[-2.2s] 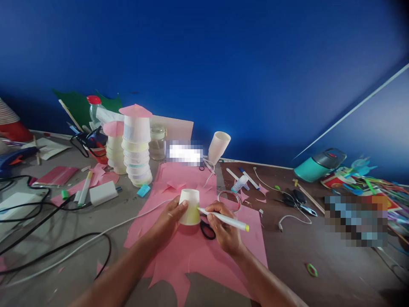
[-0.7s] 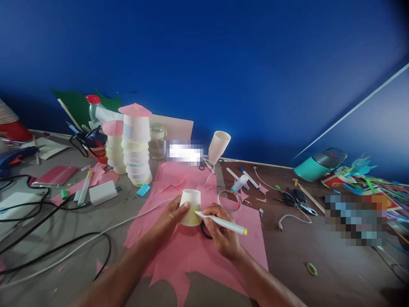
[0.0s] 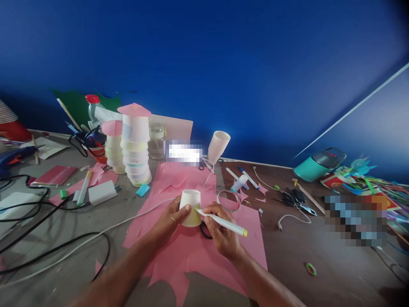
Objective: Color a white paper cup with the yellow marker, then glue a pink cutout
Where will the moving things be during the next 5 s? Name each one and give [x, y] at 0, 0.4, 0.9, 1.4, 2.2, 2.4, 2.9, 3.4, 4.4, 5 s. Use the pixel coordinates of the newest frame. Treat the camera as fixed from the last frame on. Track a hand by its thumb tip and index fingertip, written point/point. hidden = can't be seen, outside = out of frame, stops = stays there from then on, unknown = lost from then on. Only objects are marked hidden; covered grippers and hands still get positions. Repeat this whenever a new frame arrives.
white marker with yellow end: [222, 223] [220, 223] [224, 220] [226, 217] [227, 214] [225, 216] [225, 217] [225, 216] [223, 221] [222, 222]
right hand: [206, 215]/[202, 217] [206, 215]/[202, 217] [208, 213]/[204, 215] [209, 211]/[206, 213] [212, 208]/[208, 211] [211, 208]/[207, 211] [211, 208]/[208, 211] [209, 211]/[206, 214] [206, 215]/[203, 219] [206, 216]/[203, 221]

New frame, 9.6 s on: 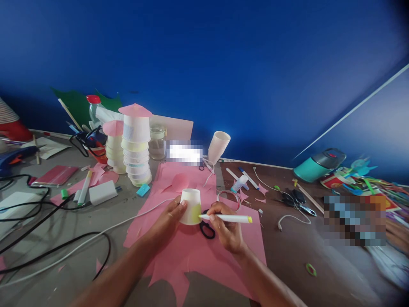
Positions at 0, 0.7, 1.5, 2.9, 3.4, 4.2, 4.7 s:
white marker with yellow end: [226, 218] [228, 214] [226, 217] [221, 226] stops
right hand: [210, 211]/[208, 218] [211, 209]/[209, 214] [211, 211]/[208, 216] [204, 220]/[200, 225] [203, 220]/[200, 225] [206, 217]/[202, 221] [206, 219]/[203, 224]

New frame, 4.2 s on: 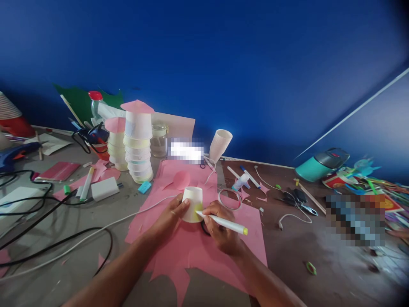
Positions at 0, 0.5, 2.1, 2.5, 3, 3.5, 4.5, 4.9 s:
white marker with yellow end: [222, 222] [223, 223] [227, 224] [227, 222] [219, 224] [222, 221] [217, 228] [215, 231]
left hand: [191, 199]/[198, 199] [191, 199]/[199, 198] [186, 195]/[188, 205] [187, 194]/[194, 204] [187, 195]/[188, 207] [188, 196]/[189, 206] [188, 197]/[196, 198] [189, 199]/[196, 199]
right hand: [207, 215]/[204, 218] [207, 216]/[204, 222] [216, 213]/[214, 195] [218, 216]/[203, 214] [207, 217]/[196, 218] [209, 215]/[198, 218] unknown

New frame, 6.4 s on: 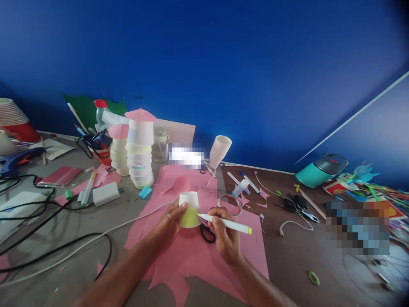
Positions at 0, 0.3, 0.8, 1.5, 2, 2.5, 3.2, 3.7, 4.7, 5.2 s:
white marker with yellow end: [226, 223] [225, 224] [226, 223] [223, 223] [223, 224] [224, 224] [223, 228] [220, 230] [230, 225] [221, 224]
left hand: [190, 202]/[189, 212] [191, 202]/[188, 213] [188, 201]/[189, 211] [189, 203]/[193, 208] [189, 203]/[192, 209] [190, 204]/[195, 207] [191, 206]/[196, 202] [191, 206]/[196, 202] [190, 205]/[197, 202] [188, 201]/[194, 205]
right hand: [214, 215]/[207, 218] [214, 216]/[207, 220] [216, 216]/[208, 219] [212, 216]/[206, 221] [211, 216]/[206, 216] [212, 216]/[206, 217] [209, 220]/[203, 221] [208, 221]/[202, 221] [220, 216]/[212, 208] [212, 217]/[207, 208]

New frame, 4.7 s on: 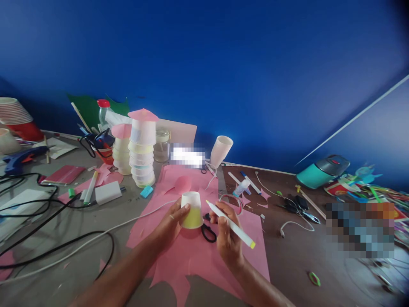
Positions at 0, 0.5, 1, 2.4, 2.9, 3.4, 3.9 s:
white marker with yellow end: [231, 224] [223, 224] [219, 227] [219, 221] [223, 218] stops
left hand: [191, 204]/[198, 201] [189, 200]/[195, 205] [186, 199]/[191, 205] [192, 204]/[194, 207] [192, 204]/[196, 207] [192, 204]/[194, 208] [191, 204]/[193, 209]
right hand: [221, 216]/[213, 208] [213, 216]/[208, 207] [210, 220]/[205, 209] [209, 218]/[201, 222] [213, 216]/[204, 218] stops

